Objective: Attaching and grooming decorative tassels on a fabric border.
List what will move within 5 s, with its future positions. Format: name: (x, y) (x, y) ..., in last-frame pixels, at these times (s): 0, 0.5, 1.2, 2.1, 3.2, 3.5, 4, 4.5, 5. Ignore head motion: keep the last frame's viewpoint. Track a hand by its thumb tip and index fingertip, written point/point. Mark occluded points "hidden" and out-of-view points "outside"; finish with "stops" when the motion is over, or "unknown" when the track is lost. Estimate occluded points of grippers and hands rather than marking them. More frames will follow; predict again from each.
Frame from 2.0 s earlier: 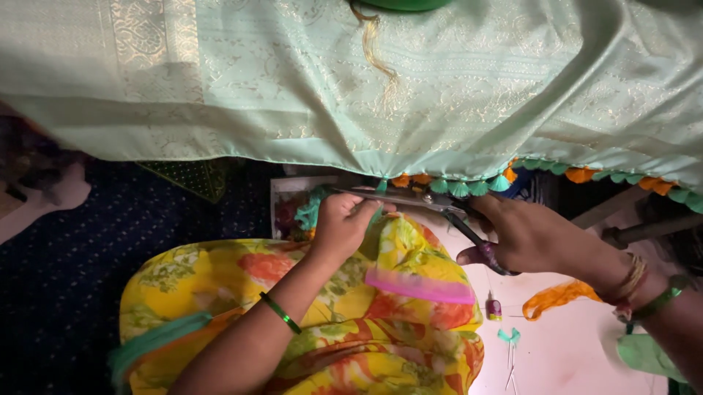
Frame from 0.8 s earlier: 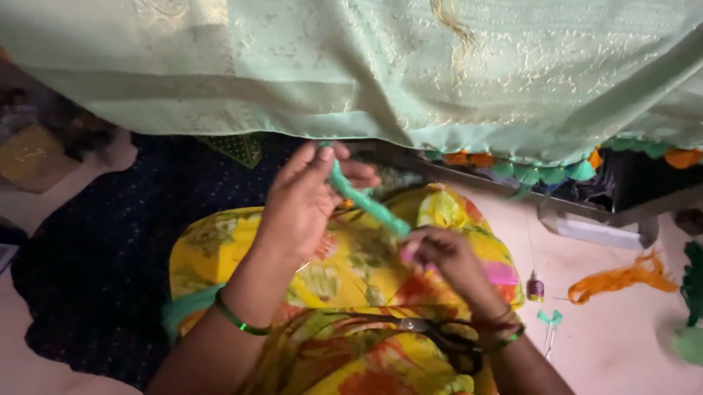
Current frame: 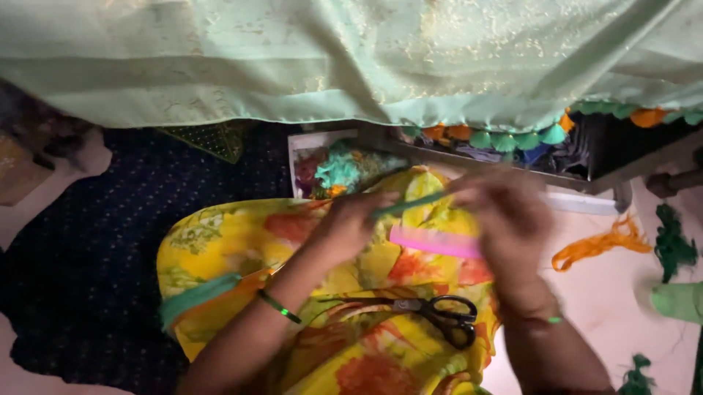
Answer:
pink comb: (439, 242) (439, 242) (484, 259) (540, 225) (527, 212) (567, 221) (579, 243) (516, 239) (464, 256)
teal thread bundle with needle: (409, 204) (440, 206) (494, 210) (484, 244) (464, 244) (467, 251) (472, 282) (460, 263) (451, 267)
left hand: (377, 211)/(398, 191) (435, 242)/(449, 226) (488, 191)/(497, 192) (450, 244)/(449, 245) (426, 261)/(423, 264) (427, 272)/(424, 276) (427, 287)/(424, 291) (420, 275)/(418, 278) (412, 277)/(411, 280)
right hand: (463, 197)/(472, 196) (452, 237)/(456, 220) (490, 272)/(488, 253) (514, 256)/(523, 249) (520, 250)/(526, 244) (540, 261)/(542, 255) (543, 278)/(532, 265) (507, 286)/(513, 274) (487, 284)/(487, 275)

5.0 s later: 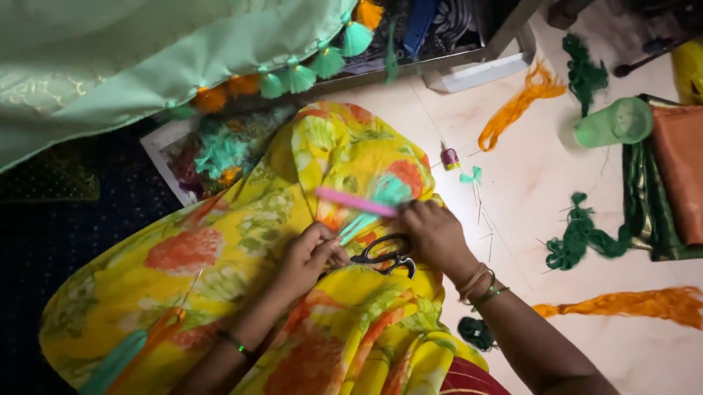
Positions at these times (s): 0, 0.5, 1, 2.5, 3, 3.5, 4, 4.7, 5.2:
pink comb: (368, 205) (406, 171) (406, 165) (362, 243) stops
teal thread bundle with needle: (369, 216) (373, 212) (375, 209) hidden (295, 218) (246, 148) (244, 204) (229, 214) (228, 215)
mint green saree with tassels: (154, 49) (154, 49) (154, 49) (154, 49) (154, 49) (160, 23) (153, 36) (144, 40) (161, 38)
left hand: (334, 243)/(335, 247) (334, 247)/(334, 252) (335, 250)/(336, 255) (249, 222)/(252, 209) (311, 240)/(304, 246) (208, 150)/(214, 138) (219, 176)/(227, 157) (203, 175)/(231, 179) (212, 169)/(234, 206)
right hand: (407, 218)/(404, 209) (422, 213)/(441, 195) (429, 201)/(418, 205) (420, 197)/(414, 183) (327, 177)/(316, 181) (317, 175)/(303, 166) (295, 166)/(282, 173) (259, 168)/(245, 169) (274, 147)/(269, 138)

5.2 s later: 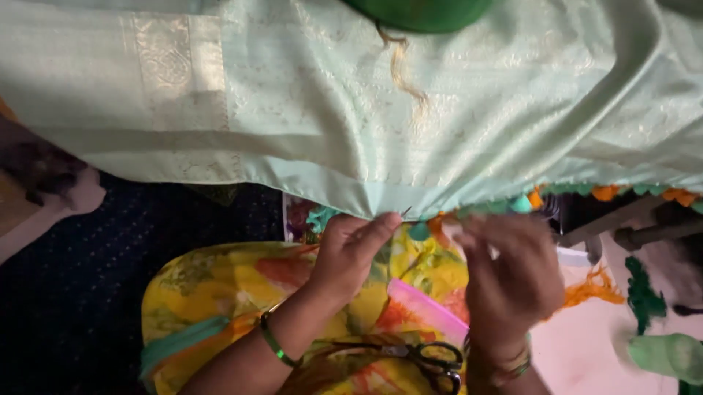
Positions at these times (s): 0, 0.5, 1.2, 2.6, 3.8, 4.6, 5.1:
pink comb: (434, 314) (434, 314) (434, 314) (434, 314) (421, 308) (475, 227) (477, 246)
teal thread bundle with needle: (383, 252) (379, 247) (388, 246) (396, 271) (374, 224) (360, 234) (384, 223)
mint green saree with tassels: (395, 137) (388, 127) (395, 126) (402, 135) (391, 133) (397, 118) (394, 120)
left hand: (392, 220)/(385, 248) (379, 204)/(391, 224) (385, 206)/(400, 218) (391, 222)/(398, 214) (388, 202)/(389, 179) (391, 194)/(378, 204) (393, 196)/(391, 205)
right hand: (464, 228)/(474, 225) (397, 222)/(400, 222) (425, 219)/(431, 225) (430, 326)/(416, 328) (426, 333)/(419, 295) (455, 238)/(438, 220) (446, 255)/(419, 253)

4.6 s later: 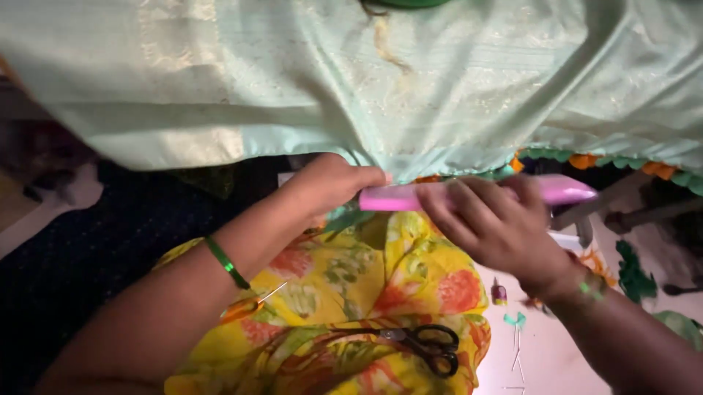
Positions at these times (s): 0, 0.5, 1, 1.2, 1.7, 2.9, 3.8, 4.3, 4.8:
pink comb: (461, 194) (463, 217) (455, 211) (460, 191) (369, 320) (355, 297) stops
teal thread bundle with needle: (354, 217) (376, 207) (375, 203) (371, 226) (373, 208) hidden (369, 224) (378, 230) hidden
mint green saree with tassels: (390, 104) (387, 105) (387, 103) (387, 104) (378, 108) (377, 136) (375, 136) (386, 141) (371, 135)
thin gold thread: hidden hidden hidden hidden hidden hidden hidden (411, 186) (391, 218)
left hand: (384, 177)/(372, 188) (385, 179)/(384, 189) (386, 179)/(376, 189) (382, 178)/(366, 190) (377, 184)/(384, 193) (378, 218)/(373, 210) (385, 204)/(387, 193) (386, 206)/(388, 203) (386, 206)/(390, 205)
right hand: (445, 216)/(428, 197) (436, 233)/(410, 230) (444, 220)/(416, 195) (434, 208)/(419, 190) (372, 341)/(353, 318) (381, 193)/(372, 206) (450, 142)/(445, 139) (430, 169)/(433, 162) (410, 237)/(400, 217)

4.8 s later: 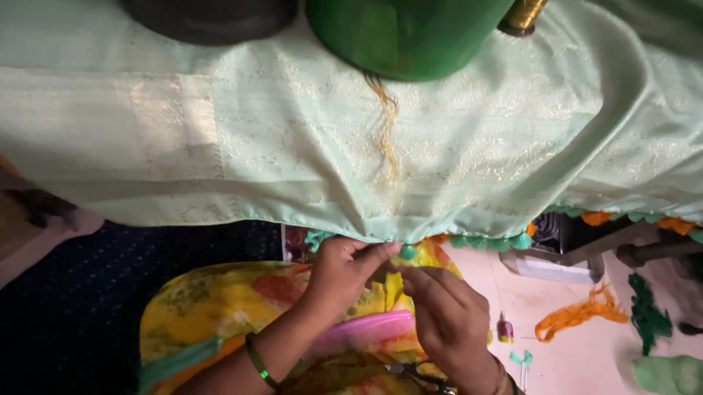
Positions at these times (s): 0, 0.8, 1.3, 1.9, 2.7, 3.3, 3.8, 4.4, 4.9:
mint green saree with tassels: (379, 176) (381, 173) (389, 180) (391, 175) (388, 167) (384, 168) (386, 169) (388, 167) (387, 162)
thin gold thread: (399, 264) (431, 243) (415, 224) (402, 221) hidden hidden hidden hidden hidden
left hand: (394, 250)/(398, 248) (388, 251)/(391, 252) (387, 252)/(390, 253) (387, 250)/(390, 248) (373, 238)/(380, 238) (383, 245)/(384, 252) (382, 245)/(384, 255) (383, 242)/(385, 248) (385, 242)/(389, 244)
right hand: (418, 288)/(409, 270) (474, 256)/(474, 241) (431, 208)/(433, 206) (415, 191)/(409, 185) (519, 300)/(497, 309) (467, 313)/(458, 308) (402, 314)/(380, 273) (441, 337)/(428, 314) (418, 219)/(410, 192)

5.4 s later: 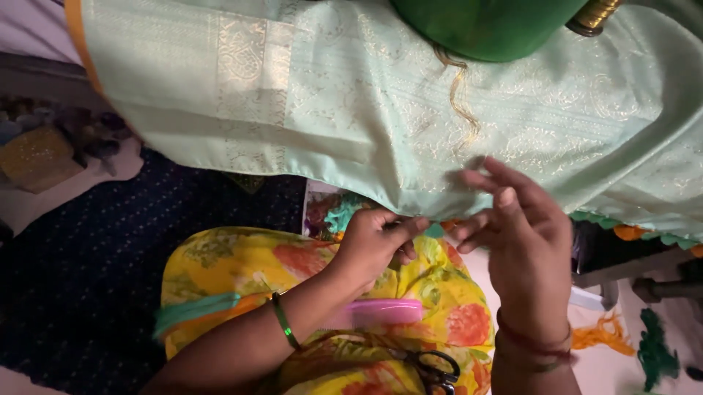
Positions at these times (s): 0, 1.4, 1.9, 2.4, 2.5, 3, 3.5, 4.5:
mint green saree with tassels: (437, 148) (437, 141) (440, 144) (448, 145) (448, 142) (447, 136) (453, 129) (447, 140)
thin gold thread: hidden hidden hidden hidden hidden (412, 256) (417, 247) (427, 228)
left hand: (425, 224)/(422, 231) (423, 216)/(426, 223) (429, 221)/(430, 228) (434, 221)/(437, 228) (434, 220)/(435, 229) (428, 218)/(422, 216) (423, 224)/(426, 221) (415, 227)/(417, 222)

